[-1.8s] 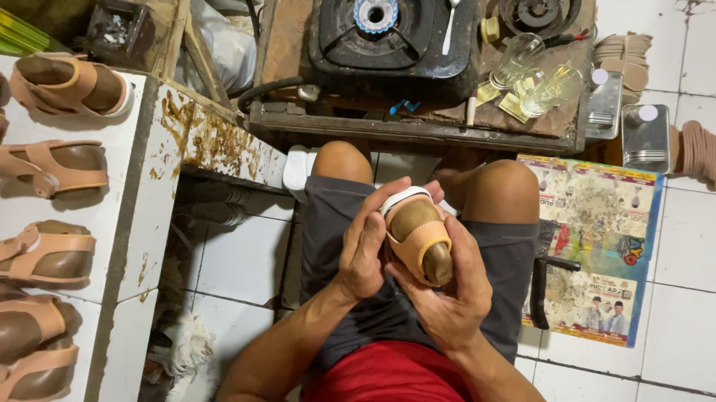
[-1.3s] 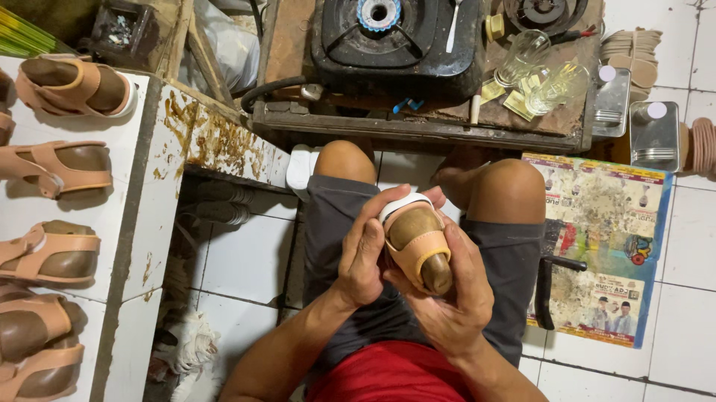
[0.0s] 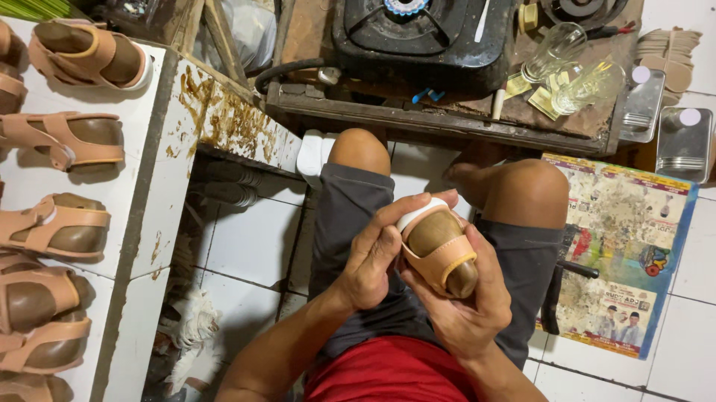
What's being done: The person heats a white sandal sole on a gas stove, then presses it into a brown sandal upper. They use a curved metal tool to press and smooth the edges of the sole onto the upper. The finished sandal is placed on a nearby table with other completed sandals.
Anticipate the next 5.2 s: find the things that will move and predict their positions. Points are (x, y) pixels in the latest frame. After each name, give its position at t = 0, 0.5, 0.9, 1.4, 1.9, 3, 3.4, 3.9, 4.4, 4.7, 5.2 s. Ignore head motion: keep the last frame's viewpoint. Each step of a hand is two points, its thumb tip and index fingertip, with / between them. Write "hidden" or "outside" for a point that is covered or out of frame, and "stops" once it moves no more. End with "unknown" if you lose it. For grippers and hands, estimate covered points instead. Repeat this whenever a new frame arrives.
tan sandal with white sole on a shoe last: (437, 247) (444, 257) (460, 288) (453, 347) (441, 350) (461, 219) (473, 172) (471, 180) (438, 242) (447, 269) (451, 263)
left hand: (389, 231)/(427, 201) (377, 227)/(405, 174) (419, 295)/(452, 243) (424, 309)/(459, 305) (411, 309)/(434, 321) (456, 240)/(456, 178) (468, 200)/(482, 145) (483, 190)/(478, 151) (426, 224)/(450, 190) (446, 278)/(465, 218) (457, 277)/(464, 212)
right hand: (407, 271)/(465, 228) (413, 286)/(470, 240) (460, 306)/(455, 312) (467, 356)/(487, 310) (444, 348)/(471, 314) (431, 292)/(469, 242) (488, 195)/(509, 166) (493, 207)/(488, 200) (462, 288)/(487, 227) (486, 273)/(499, 220) (489, 280)/(496, 240)

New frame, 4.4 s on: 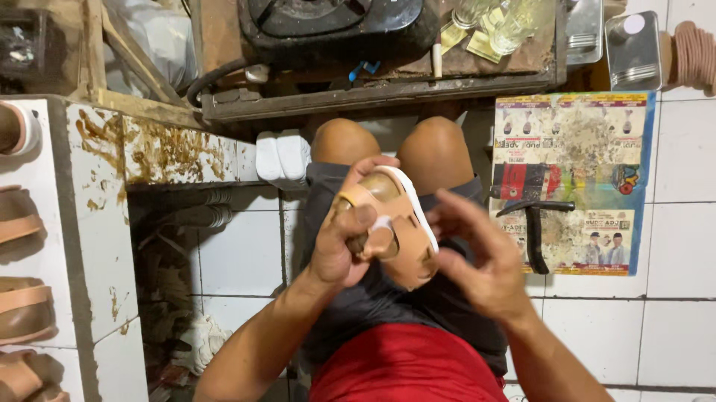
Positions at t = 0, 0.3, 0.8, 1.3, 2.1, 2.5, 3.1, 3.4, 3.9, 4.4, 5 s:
tan sandal with white sole on a shoe last: (388, 226) (401, 251) (404, 243) (452, 247) (395, 190) (400, 216) (400, 220) (401, 215) (406, 218) (405, 215) (416, 292)
curved metal cobbler's hammer: (534, 220) (534, 220) (534, 220) (534, 220) (543, 201) (558, 201) (495, 200) (497, 214) (508, 245) (510, 273) (535, 261)
left hand: (366, 212)/(391, 167) (399, 262)/(409, 193) (410, 258)/(406, 188) (415, 214)/(433, 198) (375, 160)/(389, 140) (371, 197)/(394, 165) (402, 213)/(407, 181) (393, 200)/(405, 173) (387, 197)/(403, 173) (376, 185)/(392, 165) (418, 308)/(439, 274)
right hand: (426, 263)/(438, 195) (442, 244)/(441, 189) (446, 250)/(442, 209) (485, 283)/(473, 195) (528, 209)/(548, 180) (553, 200)/(527, 180) (454, 216)/(440, 200) (453, 223)/(439, 206) (473, 254)/(454, 240) (482, 271)/(462, 251) (521, 258)/(482, 245)

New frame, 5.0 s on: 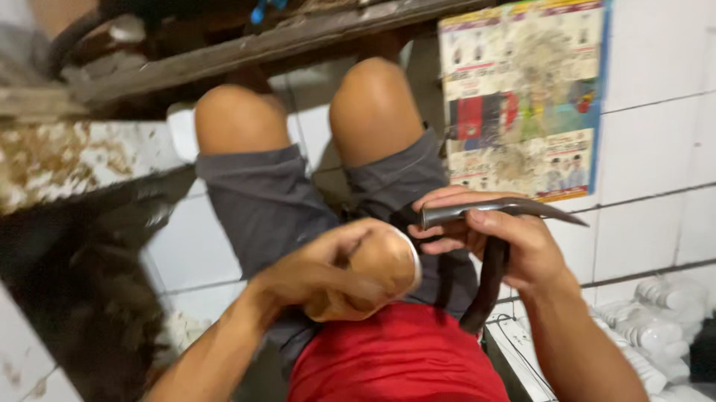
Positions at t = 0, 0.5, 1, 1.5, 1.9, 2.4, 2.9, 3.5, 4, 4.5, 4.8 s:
tan sandal with white sole on a shoe last: (371, 271) (376, 205) (379, 204) (356, 213) (356, 205) (355, 199) (358, 199) (352, 195) stops
curved metal cobbler's hammer: (498, 212) (476, 137) (478, 119) (470, 158) (467, 202) (477, 219) (453, 243) (468, 216) (467, 236) (463, 209) (468, 201)
left hand: (376, 292)/(396, 243) (391, 236)/(375, 186) (394, 237)/(381, 188) (357, 189)/(367, 169) (351, 173)/(367, 161) (346, 166)/(363, 152) (352, 166)/(365, 150) (335, 166)/(364, 166) (349, 168)/(359, 150) (356, 178)/(353, 152) (355, 174)/(354, 150)
right hand: (482, 212)/(439, 201) (444, 174)/(414, 173) (440, 177)/(411, 174) (430, 182)/(405, 168) (430, 217)/(408, 205) (432, 224)/(421, 186) (406, 232)/(397, 191) (450, 215)/(421, 207) (424, 234)/(411, 212) (416, 219)/(400, 199) (425, 213)/(409, 192)

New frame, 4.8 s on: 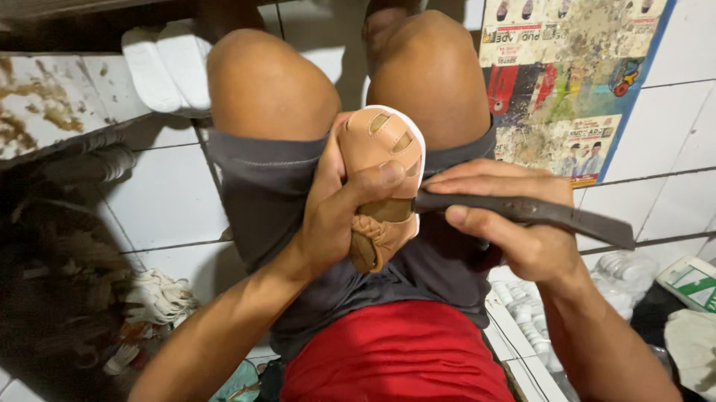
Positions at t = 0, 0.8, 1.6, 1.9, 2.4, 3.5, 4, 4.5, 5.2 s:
tan sandal with white sole on a shoe last: (381, 184) (383, 190) (401, 180) (415, 185) (426, 193) (365, 140) (372, 130) (360, 142) (368, 152)
curved metal cobbler's hammer: (520, 210) (534, 183) (565, 165) (581, 134) (584, 113) (529, 225) (533, 212) (528, 215) (539, 183)
left hand: (391, 167)/(385, 130) (398, 177)/(388, 135) (426, 204)/(403, 162) (439, 210)/(415, 160) (440, 218)/(422, 162) (376, 129)/(331, 84) (385, 109)/(321, 65) (387, 143)/(299, 87) (412, 179)/(328, 90)
right hand: (464, 216)/(445, 188) (476, 185)/(452, 154) (499, 184)/(470, 155) (509, 178)/(474, 152) (507, 177)/(468, 158) (521, 213)/(478, 172) (508, 201)/(470, 157) (482, 215)/(451, 186) (489, 192)/(450, 173)

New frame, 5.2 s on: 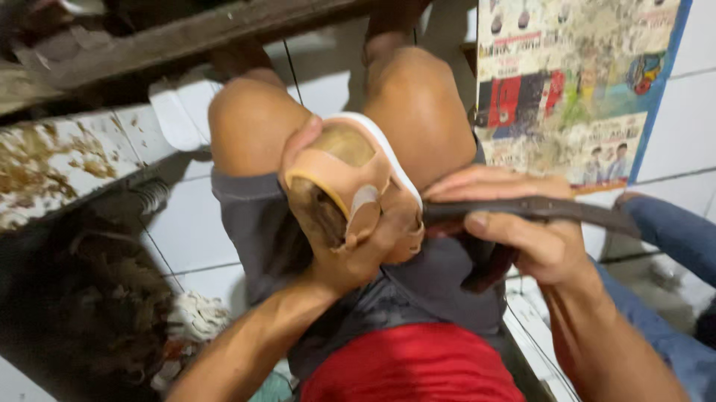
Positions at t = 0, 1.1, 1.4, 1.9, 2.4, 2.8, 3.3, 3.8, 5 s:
tan sandal with white sole on a shoe last: (354, 188) (361, 216) (360, 215) (364, 217) (366, 215) (422, 245) (445, 236) (452, 288) (430, 294)
curved metal cobbler's hammer: (526, 210) (501, 215) (494, 217) (500, 222) (526, 183) (526, 123) (555, 244) stops
left hand: (402, 208)/(308, 136) (351, 206)/(372, 149) (362, 207)/(373, 155) (366, 213)/(380, 152) (384, 227)/(392, 156) (465, 334)/(432, 165) (495, 301)/(452, 161) (490, 368)/(489, 264) (469, 359)/(453, 242)
right hand: (479, 219)/(442, 199) (448, 230)/(422, 206) (446, 221)/(423, 195) (451, 222)/(427, 193) (468, 206)/(441, 183) (516, 121)/(532, 95) (440, 286)/(487, 224) (445, 350)/(463, 197) (430, 367)/(444, 196)

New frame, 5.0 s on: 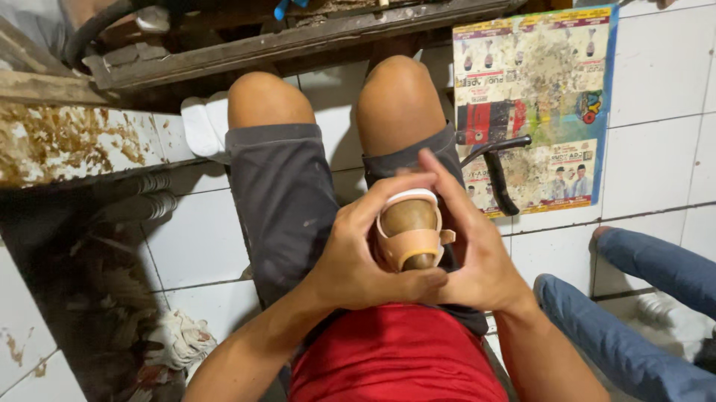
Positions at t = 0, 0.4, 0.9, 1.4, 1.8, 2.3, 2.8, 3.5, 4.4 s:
tan sandal with white sole on a shoe last: (411, 231) (414, 233) (360, 86) (359, 112) (374, 133) (372, 225) (346, 184) (354, 193) (397, 219)
left hand: (442, 280)/(429, 185) (412, 243)/(371, 135) (370, 114)/(363, 26) (354, 102)/(367, 82) (367, 172)/(370, 103) (316, 245)/(410, 180) (336, 210)/(317, 129) (355, 235)/(318, 146) (421, 236)/(362, 187)
right hand: (410, 288)/(423, 163) (414, 289)/(418, 184) (377, 112)/outside (365, 125)/(367, 65) (381, 147)/(374, 99) (404, 175)/(369, 125) (405, 202)/(368, 155) (418, 222)/(376, 164) (423, 297)/(401, 216)

